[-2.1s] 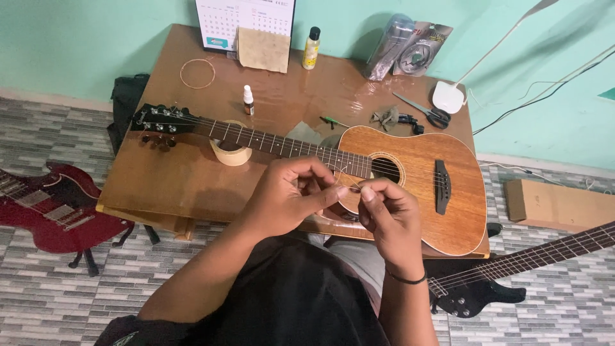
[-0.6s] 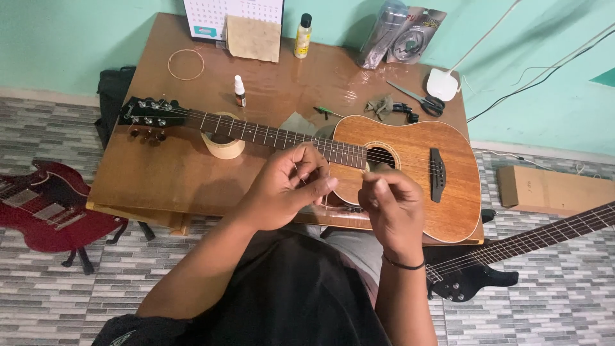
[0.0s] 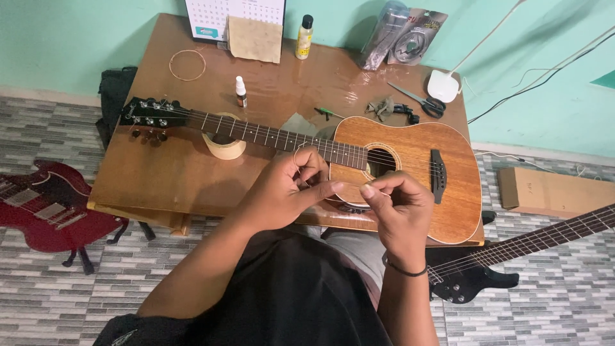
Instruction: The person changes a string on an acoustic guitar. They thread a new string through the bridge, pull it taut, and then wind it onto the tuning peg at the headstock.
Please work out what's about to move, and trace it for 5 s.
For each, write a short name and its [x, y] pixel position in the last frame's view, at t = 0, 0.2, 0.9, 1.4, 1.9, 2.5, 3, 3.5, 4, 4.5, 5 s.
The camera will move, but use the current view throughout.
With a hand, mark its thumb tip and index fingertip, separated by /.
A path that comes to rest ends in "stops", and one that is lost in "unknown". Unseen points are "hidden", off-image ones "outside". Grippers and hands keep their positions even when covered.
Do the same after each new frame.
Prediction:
bronze guitar string: [341, 185] [341, 189] [338, 178] [338, 188] [342, 181] [338, 202] [357, 176] [342, 149] [352, 202] [344, 166] [308, 202]
left hand: [339, 185]/[302, 185] [335, 195]/[306, 187] [334, 175]/[316, 171] [329, 178]/[325, 155] [332, 181]/[338, 173] [332, 175]/[329, 166] [342, 180]/[350, 187] [316, 156]/[323, 167] [328, 168]/[344, 169] [326, 173]/[356, 178] [320, 272]/[351, 257]
right hand: [363, 186]/[372, 187] [371, 184]/[376, 187] [374, 185]/[371, 175] [375, 189]/[381, 196] [363, 185]/[367, 179] [353, 188]/[374, 197] [370, 190]/[394, 159] [397, 184]/[383, 197] [387, 180]/[378, 174] [389, 181]/[381, 172] [346, 190]/[337, 188]

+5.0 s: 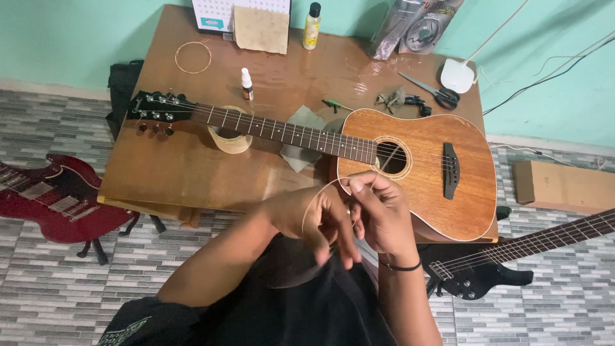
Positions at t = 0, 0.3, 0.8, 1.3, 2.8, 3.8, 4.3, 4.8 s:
bronze guitar string: [315, 196] [347, 164] [346, 181] [306, 193] [281, 262] [315, 219] [358, 200] [451, 163]
left hand: [327, 269]/[359, 254] [336, 162]/[357, 180] [299, 144]/[329, 149] [336, 249]/[336, 260] [228, 117]/[236, 145] [339, 232]/[353, 210] [370, 203]/[363, 203] [460, 166]/[449, 166]
right hand: [355, 184]/[346, 182] [397, 169]/[386, 163] [407, 169]/[400, 162] [350, 185]/[343, 182] [437, 172]/[410, 185] [331, 244]/[322, 246] [375, 211]/[372, 199] [466, 177]/[464, 169]

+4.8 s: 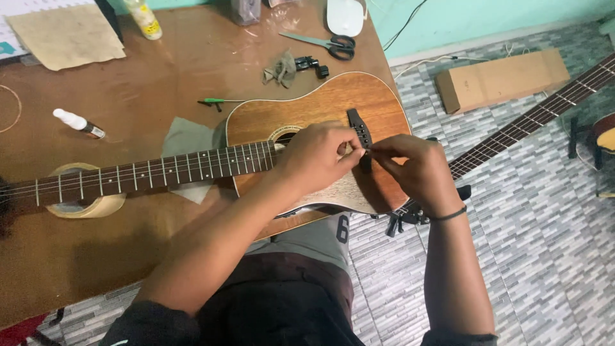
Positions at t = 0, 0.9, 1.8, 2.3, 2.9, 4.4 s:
bronze guitar string: [354, 149] [356, 141] [311, 153] [256, 157] [254, 157] [328, 160]
black bridge pin: hidden hidden hidden hidden [202, 109] [340, 145]
left hand: [362, 152]/[352, 154] [362, 144]/[357, 144] [305, 152]/[300, 155] [253, 161]/[248, 159] [250, 159]/[244, 162] [322, 165]/[320, 164]
right hand: [375, 156]/[369, 150] [375, 149]/[368, 141] [350, 156]/[347, 150] [211, 103]/[208, 97] [203, 113]/[199, 108] [342, 159]/[341, 139]

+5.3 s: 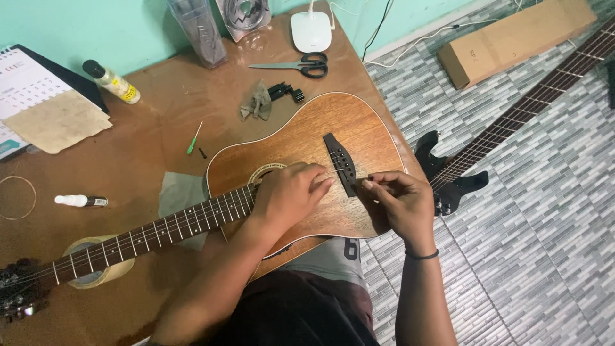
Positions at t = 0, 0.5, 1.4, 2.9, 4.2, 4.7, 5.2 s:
bronze guitar string: [329, 173] [341, 175] [337, 169] [335, 172] [330, 171] [336, 169] [338, 170]
small crumpled grey cloth: [257, 102] [257, 102] [257, 102] [257, 102] [303, 84] [347, 165] [364, 156]
black bridge pin: [364, 180] [360, 176] [347, 167] [344, 171] hidden hidden hidden
left hand: [329, 182]/[324, 173] [339, 178]/[337, 175] [335, 175]/[336, 173] [334, 177]/[330, 177] [325, 177]/[327, 170] [338, 177]/[338, 173] [340, 174]/[336, 177]
right hand: [365, 184]/[373, 177] [363, 182]/[367, 173] [350, 173]/[354, 168] [351, 171]/[354, 164] [318, 73]/[318, 69] [351, 165]/[348, 152] [370, 158]/[375, 154]

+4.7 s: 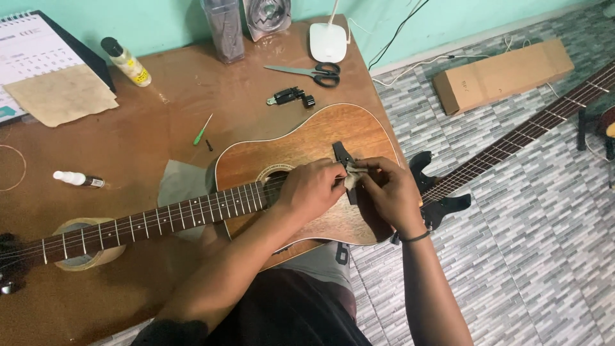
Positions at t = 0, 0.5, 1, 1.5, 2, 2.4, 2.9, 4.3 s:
bronze guitar string: [342, 177] [345, 178] [344, 178] [349, 176] [346, 177] [347, 177] [347, 178] [170, 299]
small crumpled grey cloth: [354, 174] [371, 168] [360, 175] [366, 172] [385, 172] [362, 186] [362, 188] [260, 116]
left hand: [343, 185]/[343, 180] [347, 182]/[342, 184] [347, 182]/[348, 169] [351, 179]/[352, 174] [347, 184]/[345, 177] [351, 182]/[345, 181] [348, 183]/[345, 180] [164, 315]/[158, 327]
right hand: [357, 174]/[355, 162] [376, 171]/[381, 167] [361, 180]/[364, 178] [363, 179]/[365, 180] [392, 175]/[396, 174] [357, 182]/[358, 175] [362, 183]/[367, 180] [186, 291]/[190, 290]

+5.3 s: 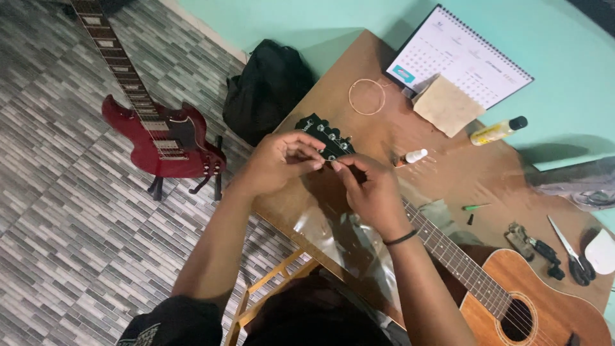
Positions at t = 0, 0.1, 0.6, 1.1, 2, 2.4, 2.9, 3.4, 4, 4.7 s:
bronze guitar string: [329, 164] [326, 156] [319, 147] [326, 141] [331, 145] [329, 145] [328, 146] [329, 148] [324, 148] [330, 144]
left hand: [321, 168]/[325, 145] [320, 165]/[322, 141] [316, 151]/[307, 143] [314, 150]/[301, 149] [318, 146]/[314, 144] [319, 148]/[320, 142] [317, 149]/[317, 143] [326, 145]/[323, 147] [320, 143]/[317, 148] [307, 138]/[307, 142]
right hand: [336, 163]/[333, 162] [330, 154]/[327, 155] [325, 141]/[324, 142] [335, 141]/[339, 142] [335, 141]/[337, 144] [332, 144]/[334, 146] [333, 145]/[339, 152] [334, 150]/[336, 156] [336, 150]/[329, 151] [342, 151]/[341, 151]

